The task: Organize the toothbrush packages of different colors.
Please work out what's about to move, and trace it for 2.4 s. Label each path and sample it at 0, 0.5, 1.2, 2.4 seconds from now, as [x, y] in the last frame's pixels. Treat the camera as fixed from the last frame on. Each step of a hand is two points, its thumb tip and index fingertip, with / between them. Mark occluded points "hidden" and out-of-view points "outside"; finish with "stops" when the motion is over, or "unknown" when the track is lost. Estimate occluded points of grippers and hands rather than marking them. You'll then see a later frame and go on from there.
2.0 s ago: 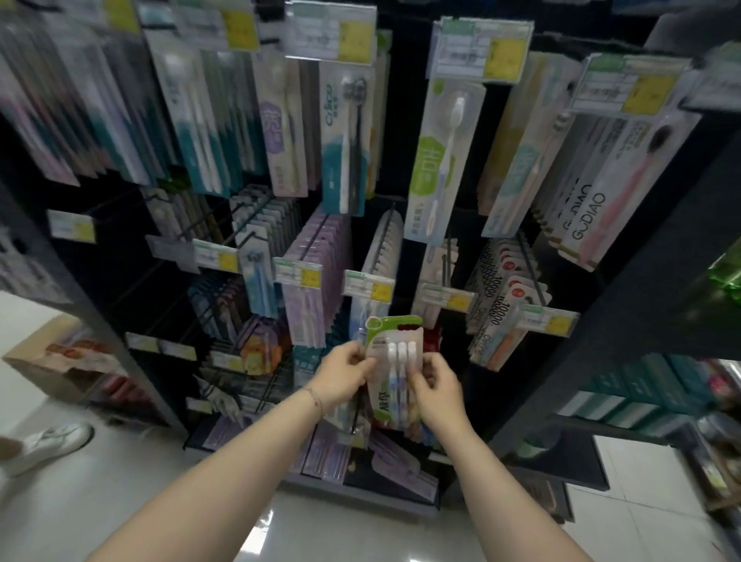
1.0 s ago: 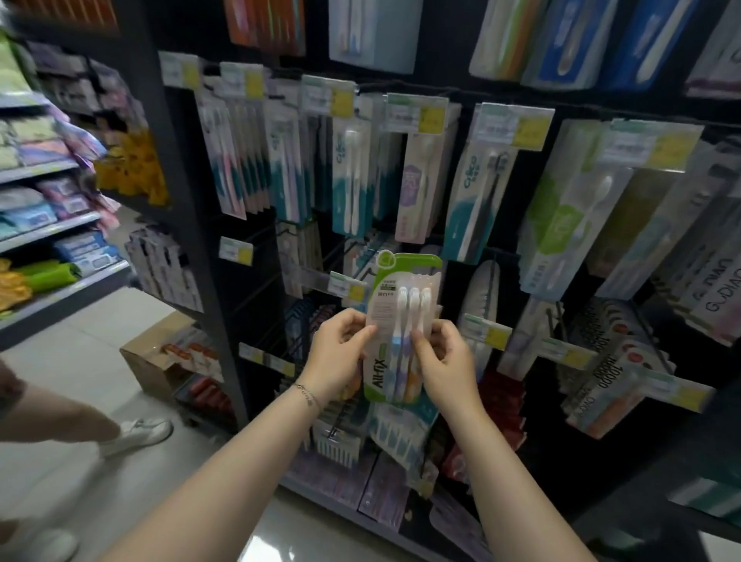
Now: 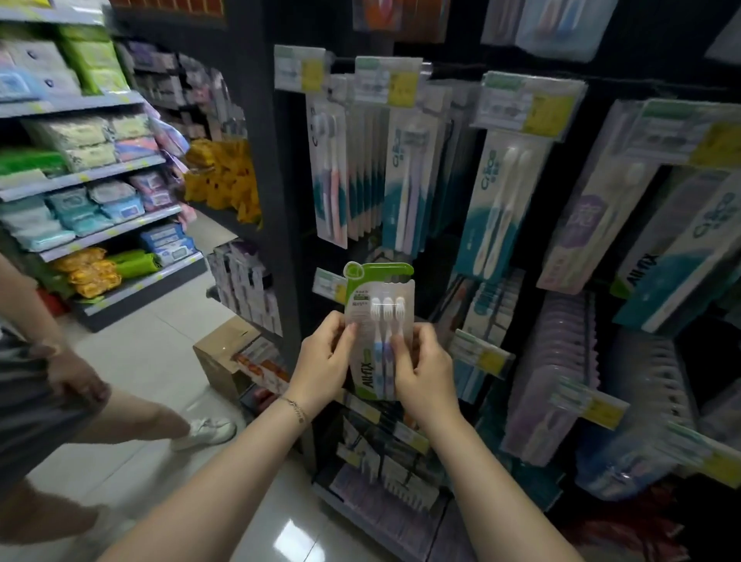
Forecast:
green All-fix toothbrush multipack: [380, 331] [358, 351] [367, 349] [365, 301]
left hand: [355, 325]/[362, 334] [337, 335]/[341, 341] [349, 341]/[352, 346] [352, 315]/[360, 308]
right hand: [395, 336]/[398, 341] [371, 359]/[371, 360] [377, 352]/[379, 360] [377, 312]/[379, 317]

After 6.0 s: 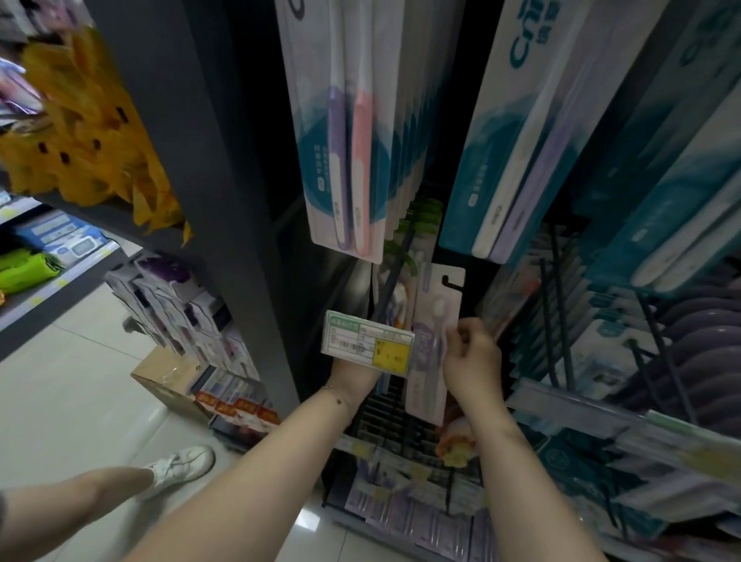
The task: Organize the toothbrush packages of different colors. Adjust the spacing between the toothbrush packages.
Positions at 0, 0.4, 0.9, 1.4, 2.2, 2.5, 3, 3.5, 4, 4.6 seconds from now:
pink and purple single toothbrush pack: [433, 343] [443, 381] [453, 433] outside outside outside outside outside outside outside
left hand: [391, 350]/[389, 359] [429, 375]/[432, 371] [440, 427]/[434, 419] [519, 522]/[507, 525] outside outside outside outside outside outside
right hand: [454, 325]/[448, 330] [462, 368]/[456, 368] [471, 429]/[462, 411] [558, 515]/[557, 518] outside outside outside outside outside outside

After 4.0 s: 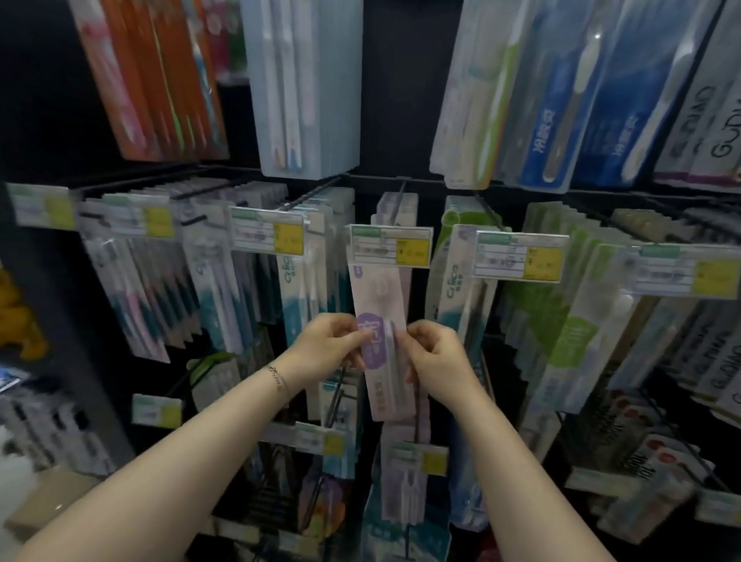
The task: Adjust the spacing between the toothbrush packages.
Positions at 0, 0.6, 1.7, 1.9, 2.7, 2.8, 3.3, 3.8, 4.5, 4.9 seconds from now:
pink and purple single toothbrush pack: [383, 331] [396, 308] [385, 287] stops
teal Cnice twin toothbrush pack: [465, 290] [465, 290] [462, 300] [464, 300] [442, 323] [436, 327] [363, 349] [224, 347] [204, 296] [221, 289]
left hand: [370, 330]/[370, 343] [381, 297]/[385, 308] [439, 306]/[434, 290] [450, 298]/[451, 310] [421, 315]/[422, 329] [415, 320]/[417, 334] [343, 338]/[339, 355] [206, 337]/[201, 355] [189, 286]/[186, 295] [202, 282]/[206, 292]
right hand: [397, 331]/[396, 345] [414, 303]/[408, 314] [479, 320]/[489, 303] [482, 315]/[485, 302] [451, 332]/[453, 338] [446, 337]/[448, 340] [373, 360]/[376, 359] [234, 352]/[231, 364] [219, 289]/[221, 292] [228, 295]/[228, 297]

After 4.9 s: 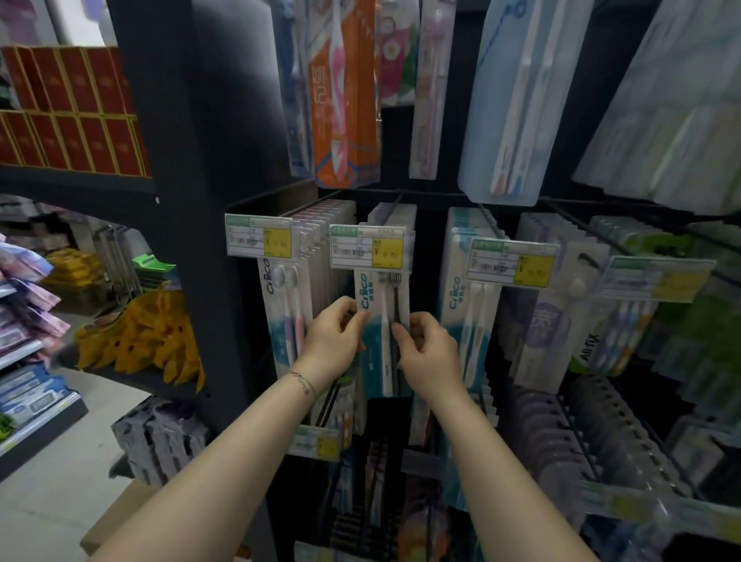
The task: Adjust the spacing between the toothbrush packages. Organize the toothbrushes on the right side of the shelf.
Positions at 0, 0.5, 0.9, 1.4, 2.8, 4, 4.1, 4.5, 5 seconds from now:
green All-fix toothbrush multipack: [619, 319] [619, 319] [619, 319] [604, 305] [587, 321] [586, 340] [590, 346] [599, 375] [540, 422]
left hand: [365, 309]/[368, 318] [383, 356]/[378, 351] [490, 384]/[480, 378] [624, 367]/[613, 362] [609, 316]/[599, 318] [612, 335]/[611, 332] [616, 340]/[612, 341] [616, 360]/[609, 367] [548, 438]/[546, 450]
right hand: [395, 322]/[395, 325] [427, 356]/[428, 343] [525, 380]/[525, 372] [638, 371]/[639, 373] [642, 330]/[638, 315] [644, 340]/[637, 314] [647, 348]/[640, 326] [659, 374]/[664, 366] [583, 459]/[597, 447]

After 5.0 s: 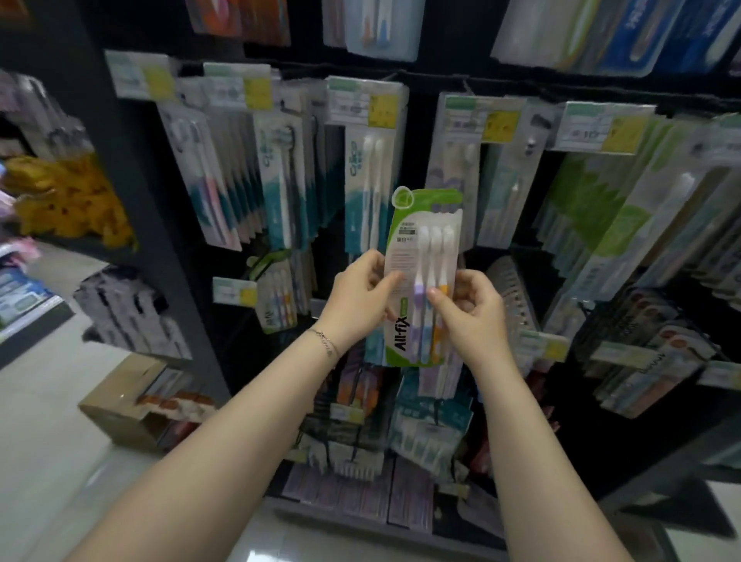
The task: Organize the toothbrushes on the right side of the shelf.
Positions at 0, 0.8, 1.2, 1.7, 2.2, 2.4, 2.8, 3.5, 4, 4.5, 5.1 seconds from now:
green All-fix toothbrush multipack: [421, 278] [295, 358] [282, 359] [268, 354] [265, 310] [269, 309] [272, 305] [286, 299] [270, 302] [268, 294] [268, 294]
left hand: [400, 270]/[397, 278] [266, 354]/[268, 365] [262, 358]/[261, 369] [252, 354]/[257, 359] [254, 324]/[264, 318] [260, 326]/[271, 322] [264, 325]/[274, 322] [273, 334]/[273, 334] [257, 321]/[258, 319] [266, 344]/[271, 340] [359, 372]/[357, 372]
right hand: [427, 287]/[439, 278] [298, 368]/[307, 364] [289, 367]/[298, 362] [277, 354]/[285, 353] [281, 322]/[283, 324] [284, 317]/[287, 318] [287, 312]/[291, 314] [300, 302]/[303, 305] [278, 314]/[283, 316] [303, 341]/[311, 333] [398, 374]/[404, 367]

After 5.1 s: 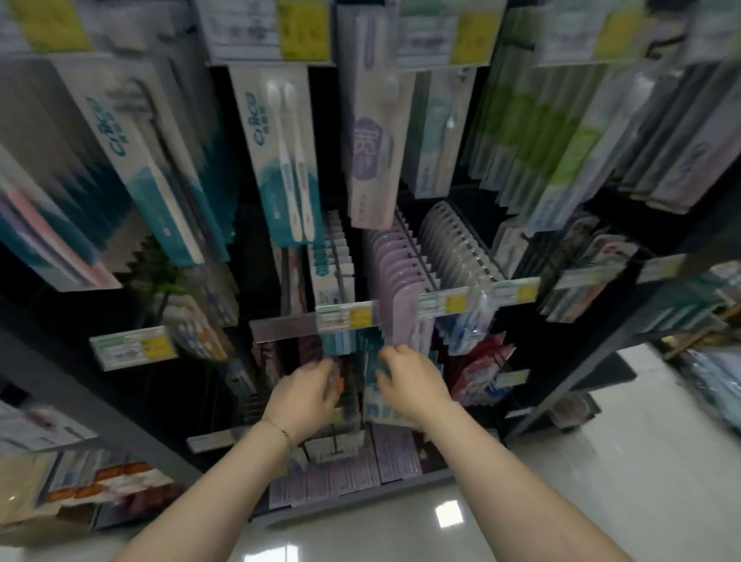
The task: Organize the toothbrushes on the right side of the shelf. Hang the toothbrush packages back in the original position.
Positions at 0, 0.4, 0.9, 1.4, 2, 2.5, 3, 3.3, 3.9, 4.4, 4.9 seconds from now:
pink and purple single toothbrush pack: [507, 249] [507, 249] [507, 249] [507, 249] [523, 264] [547, 268] [542, 286] [551, 312] [559, 372] [575, 301] [543, 234]
left hand: [337, 378]/[334, 378] [430, 359]/[424, 362] [494, 336]/[488, 334] [543, 323]/[534, 308] [514, 270]/[495, 256] [513, 265]/[525, 268] [523, 283]/[518, 279] [519, 302]/[515, 301] [523, 355]/[523, 351] [538, 274]/[538, 276] [511, 219]/[509, 227]
right hand: [380, 364]/[381, 352] [471, 350]/[468, 341] [510, 324]/[511, 321] [538, 301]/[533, 302] [523, 264]/[515, 263] [534, 259]/[536, 263] [527, 281]/[533, 279] [537, 293]/[529, 292] [543, 347]/[549, 356] [563, 285]/[561, 312] [543, 223]/[531, 239]

